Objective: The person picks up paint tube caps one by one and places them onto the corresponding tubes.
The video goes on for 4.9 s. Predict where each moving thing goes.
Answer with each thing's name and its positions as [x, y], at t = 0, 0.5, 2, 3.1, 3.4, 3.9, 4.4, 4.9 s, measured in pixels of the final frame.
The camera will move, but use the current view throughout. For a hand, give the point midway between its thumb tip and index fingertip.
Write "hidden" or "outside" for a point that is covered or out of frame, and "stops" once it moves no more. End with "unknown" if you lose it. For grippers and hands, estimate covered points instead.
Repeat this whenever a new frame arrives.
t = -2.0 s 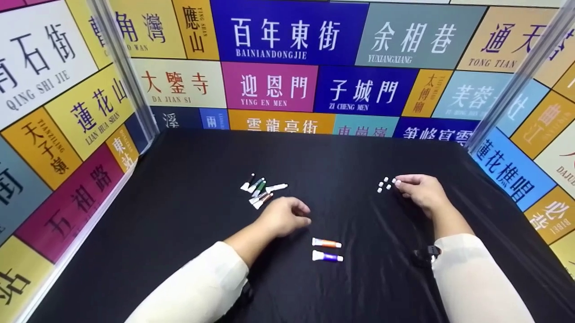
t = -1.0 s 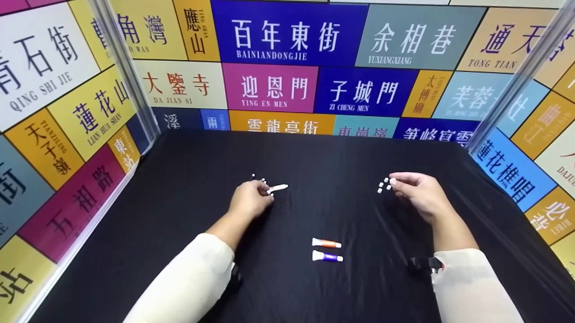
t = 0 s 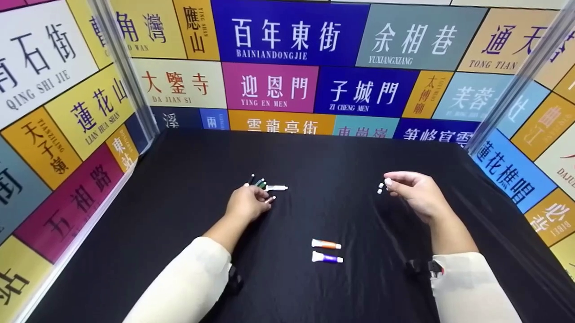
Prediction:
reddish-brown paint tube: [269, 200] [269, 194] [304, 184] [315, 187] [320, 192] [329, 197] [333, 201] [335, 203]
small white cap: [388, 181] [386, 178] [379, 185] [382, 202] [381, 205] [379, 202] [369, 197] [359, 200]
left hand: [275, 198] [278, 193] [311, 182] [325, 184] [332, 189] [341, 195] [346, 198] [347, 200]
right hand: [389, 176] [387, 175] [382, 182] [385, 201] [384, 204] [383, 201] [375, 196] [365, 198]

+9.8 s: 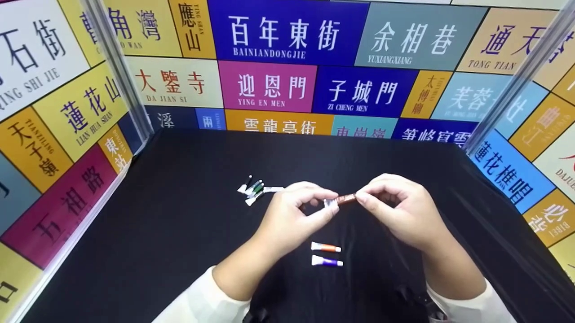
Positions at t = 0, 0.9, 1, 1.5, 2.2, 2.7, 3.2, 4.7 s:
reddish-brown paint tube: [342, 200] [330, 221] [331, 224] [328, 232] [327, 236] stops
small white cap: [358, 196] [344, 221] [343, 224] [339, 232] [336, 238] stops
small white cap: hidden [393, 182] [393, 182] [393, 182] [393, 182] [392, 183] [392, 183] [382, 175]
left hand: [342, 198] [332, 218] [331, 221] [327, 229] [325, 234] [324, 226] [299, 202] [263, 193]
right hand: [364, 195] [395, 162] [395, 161] [395, 165] [398, 169] [395, 175] [396, 179] [384, 169]

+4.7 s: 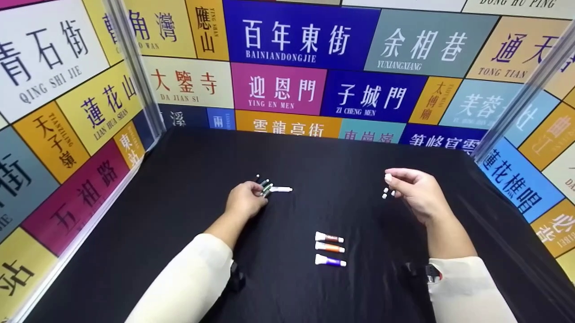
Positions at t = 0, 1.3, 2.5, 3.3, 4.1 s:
dark brown paint tube: [266, 189] [282, 186] [309, 188] [331, 188] [344, 203]
small white cap: [388, 178] [379, 180] [367, 198] [370, 210] [371, 201]
left hand: [270, 192] [288, 186] [317, 186] [341, 187] [351, 201]
right hand: [390, 172] [381, 177] [371, 197] [374, 210] [375, 201]

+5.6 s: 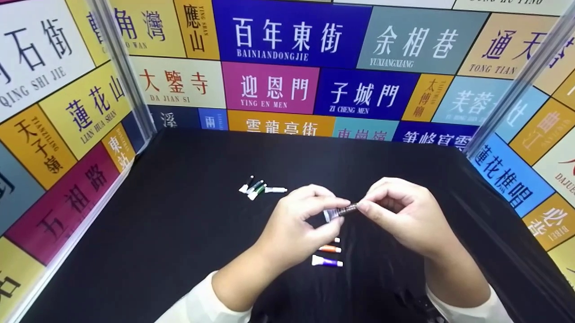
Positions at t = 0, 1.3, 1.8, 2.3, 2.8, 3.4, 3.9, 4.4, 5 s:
dark brown paint tube: [341, 212] [340, 211] [338, 208] [339, 208] [339, 208] [338, 200] [336, 210] [327, 219] [327, 224]
small white cap: [358, 205] [359, 205] [356, 202] [358, 202] [357, 202] [353, 195] [349, 208] [337, 219] [336, 224]
left hand: [350, 206] [349, 207] [346, 203] [347, 204] [348, 204] [339, 198] [337, 208] [327, 218] [326, 221]
right hand: [367, 203] [364, 203] [364, 206] [363, 200] [361, 199] [358, 194] [370, 175] [383, 168] [393, 171]

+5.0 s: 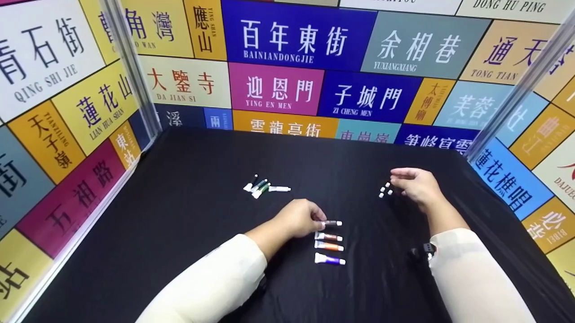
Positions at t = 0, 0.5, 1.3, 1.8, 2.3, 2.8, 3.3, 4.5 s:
white paint tube: [279, 188] [279, 188] [279, 188] [281, 189] [283, 189] [284, 189] [287, 192] [307, 181]
small white cap: [390, 192] [390, 192] [390, 192] [392, 189] [389, 187] [380, 186] [378, 187] [378, 198]
left hand: [329, 220] [328, 222] [327, 217] [308, 192] [289, 183] [287, 187] [289, 189] [310, 180]
right hand: [395, 172] [395, 181] [392, 190] [394, 186] [390, 182] [381, 182] [380, 183] [380, 198]

